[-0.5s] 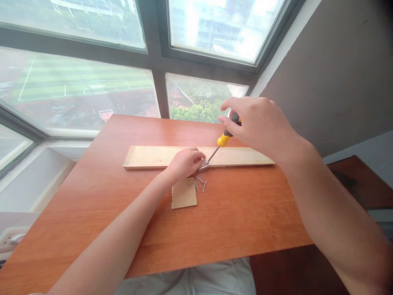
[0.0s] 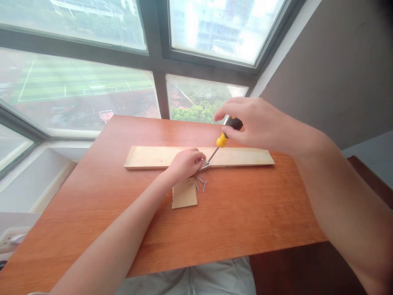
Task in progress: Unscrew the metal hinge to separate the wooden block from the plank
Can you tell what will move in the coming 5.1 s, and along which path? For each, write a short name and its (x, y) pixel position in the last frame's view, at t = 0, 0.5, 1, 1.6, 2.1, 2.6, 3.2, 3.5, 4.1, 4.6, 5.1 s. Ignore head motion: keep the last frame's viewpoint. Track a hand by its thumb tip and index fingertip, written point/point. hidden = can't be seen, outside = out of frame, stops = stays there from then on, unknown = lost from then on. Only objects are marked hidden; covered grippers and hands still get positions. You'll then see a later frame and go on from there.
yellow and black screwdriver: (223, 138) (225, 139) (224, 138) (225, 138) (223, 138) (228, 135) (241, 130) (231, 141) (232, 146) stops
metal hinge: (205, 166) (205, 166) (205, 166) (205, 166) (205, 166) (206, 167) (200, 168) (201, 171) (206, 173) (207, 178) (206, 181)
left hand: (200, 161)/(206, 163) (201, 161)/(206, 163) (201, 162)/(205, 163) (201, 162)/(205, 163) (204, 163)/(209, 163) (208, 160)/(210, 162) (202, 160)/(203, 163) (201, 165)/(201, 167) (203, 168)/(204, 172) (205, 171)/(205, 173) (203, 172)/(207, 174)
right hand: (223, 130)/(216, 128) (228, 133)/(219, 131) (228, 133)/(220, 127) (228, 133)/(221, 127) (228, 136)/(218, 132) (227, 129)/(214, 116) (254, 114)/(256, 99) (248, 127)/(248, 125) (248, 136)/(247, 138) stops

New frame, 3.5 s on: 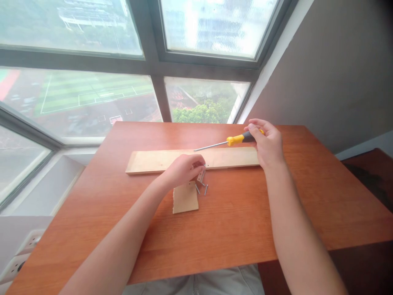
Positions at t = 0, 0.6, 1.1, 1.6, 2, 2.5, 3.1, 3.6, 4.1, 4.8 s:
yellow and black screwdriver: (232, 141) (234, 146) (233, 147) (235, 146) (235, 146) (212, 156) (240, 171) (234, 169) (230, 171) (227, 175)
long wooden plank: (203, 159) (203, 159) (203, 159) (203, 159) (203, 159) (203, 159) (203, 159) (186, 151) (152, 147) (148, 148)
metal hinge: (201, 175) (206, 176) (208, 181) stops
loose silver screws: (202, 188) (202, 188) (202, 188) (202, 188) (202, 188) (202, 188) (202, 188) (202, 188) (202, 188) (186, 182)
left hand: (203, 167)/(203, 170) (204, 171)/(205, 174) (207, 173)/(207, 175) (205, 175)/(209, 177) (204, 172)/(208, 171) (190, 174)/(193, 176) (199, 175)/(204, 173) (173, 161)/(170, 144) (145, 155)/(140, 142) (211, 202)/(213, 183)
right hand: (250, 126)/(249, 123) (250, 135)/(250, 136) (250, 136)/(249, 137) (250, 136)/(249, 137) (245, 137)/(244, 143) (229, 151)/(223, 156) (240, 180)/(236, 177) (234, 174)/(234, 180) (231, 178)/(228, 176) (230, 182)/(227, 176)

